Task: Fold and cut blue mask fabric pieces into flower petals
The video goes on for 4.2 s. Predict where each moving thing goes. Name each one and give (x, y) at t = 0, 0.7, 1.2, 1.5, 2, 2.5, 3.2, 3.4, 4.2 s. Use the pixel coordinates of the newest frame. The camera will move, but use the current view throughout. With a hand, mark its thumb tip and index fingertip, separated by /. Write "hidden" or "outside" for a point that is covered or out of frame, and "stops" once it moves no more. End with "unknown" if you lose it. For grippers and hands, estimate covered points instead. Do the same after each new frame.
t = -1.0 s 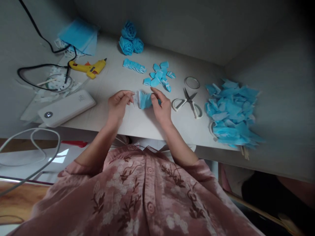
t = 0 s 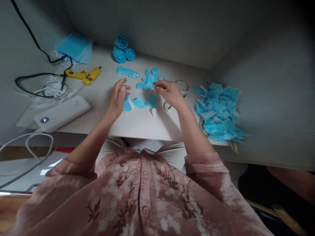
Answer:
blue and white mask fabric square: (151, 102) (146, 95) (149, 90) (148, 88) (147, 85) (147, 87) (148, 83) (150, 82) (147, 96)
left hand: (122, 86)/(127, 81) (131, 73)/(134, 72) (150, 78)/(146, 73) (148, 78)/(144, 70) (144, 75)/(138, 67) (142, 76)/(137, 69) (138, 73)/(135, 68) (136, 72)/(135, 69) (140, 73)/(138, 83)
right hand: (156, 89)/(151, 85) (151, 89)/(153, 89) (150, 84)/(150, 78) (152, 84)/(145, 80) (148, 89)/(145, 79) (150, 88)/(147, 91) (149, 91)/(147, 89) (151, 90)/(149, 88) (150, 86)/(146, 91)

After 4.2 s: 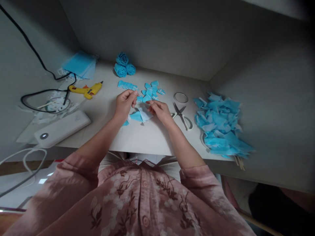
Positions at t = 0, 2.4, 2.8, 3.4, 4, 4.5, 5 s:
blue and white mask fabric square: (144, 113) (145, 113) (145, 112) (147, 104) (148, 99) (153, 96) (148, 101)
right hand: (149, 100)/(145, 104) (154, 99)/(149, 102) (152, 103)/(149, 103) (151, 101)/(153, 103) (157, 94)/(153, 93) (152, 98)/(156, 89) (143, 107)/(147, 92)

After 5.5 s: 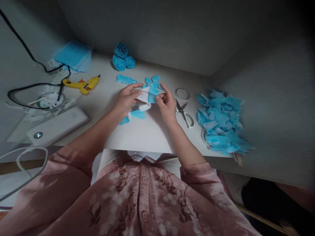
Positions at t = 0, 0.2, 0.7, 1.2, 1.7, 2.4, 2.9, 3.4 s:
blue and white mask fabric square: (152, 94) (153, 91) (155, 91) (154, 91) (148, 94) (157, 93) (167, 90) (166, 89)
thin white mask fabric layer: (143, 96) (142, 93) (145, 92) (140, 86) (141, 90) (151, 102) (149, 100) (85, 76)
left hand: (141, 92)/(143, 86) (139, 90)/(140, 83) (139, 89)/(140, 83) (138, 88)/(137, 83) (144, 93)/(144, 85) (154, 109)/(152, 86) (150, 104)/(151, 91) (88, 80)/(85, 70)
right hand: (155, 94)/(158, 84) (157, 93)/(158, 85) (161, 92)/(159, 94) (174, 87)/(170, 82) (156, 96)/(154, 94) (163, 92)/(160, 96) (171, 87)/(167, 93) (171, 87)/(168, 92)

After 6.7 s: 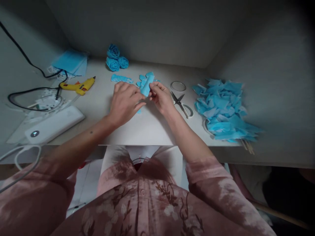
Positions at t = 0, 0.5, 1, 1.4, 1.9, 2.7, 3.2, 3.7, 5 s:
blue and white mask fabric square: (147, 85) (147, 86) (143, 94) (138, 97) (137, 93) (137, 95) (138, 99) (138, 99) (142, 99)
left hand: (146, 100)/(143, 100) (146, 98)/(144, 96) (141, 96)/(140, 99) (137, 92)/(135, 94) (140, 95)/(139, 96) (141, 92)/(138, 95) (138, 94)/(138, 96) (137, 92)/(136, 95) (137, 92)/(135, 95)
right hand: (147, 79)/(151, 88) (147, 79)/(150, 88) (147, 79)/(145, 84) (140, 87)/(143, 95) (139, 89)/(141, 96) (138, 95)/(140, 96) (141, 96)/(141, 98) (142, 95)/(143, 98) (140, 94)/(139, 82)

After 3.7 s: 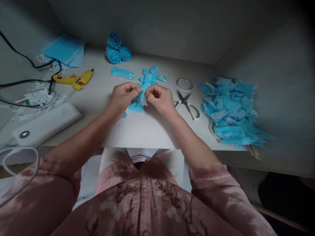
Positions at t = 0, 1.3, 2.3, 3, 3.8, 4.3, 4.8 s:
blue and white mask fabric square: (141, 98) (145, 98) (146, 95) (148, 97) (154, 89) (147, 100) (137, 82)
left hand: (140, 89)/(139, 92) (141, 89)/(138, 93) (142, 84)/(139, 91) (146, 94)/(140, 72) (138, 86)/(128, 67) (143, 95)/(140, 73) (132, 81)/(123, 63)
right hand: (146, 93)/(146, 96) (144, 92)/(143, 78) (146, 88)/(143, 76) (147, 88)/(150, 68) (160, 78)/(163, 63) (146, 88)/(148, 70) (145, 91)/(145, 83)

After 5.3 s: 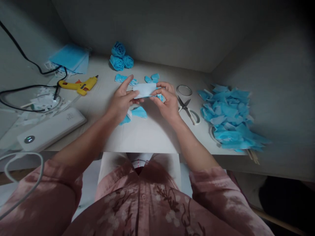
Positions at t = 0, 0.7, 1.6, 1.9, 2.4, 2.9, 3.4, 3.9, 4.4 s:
left hand: (138, 91)/(134, 75) (140, 94)/(135, 76) (143, 97)/(136, 75) (145, 93)/(135, 70) (146, 95)/(143, 102) (145, 96)/(142, 102) (143, 91)/(138, 97) (144, 94)/(140, 99) (147, 93)/(140, 100)
right hand: (149, 96)/(150, 96) (151, 92)/(152, 94) (152, 94)/(155, 75) (151, 94)/(154, 77) (148, 95)/(154, 76) (154, 90)/(154, 76) (152, 97)/(151, 78) (145, 102)/(144, 103) (146, 98)/(148, 98)

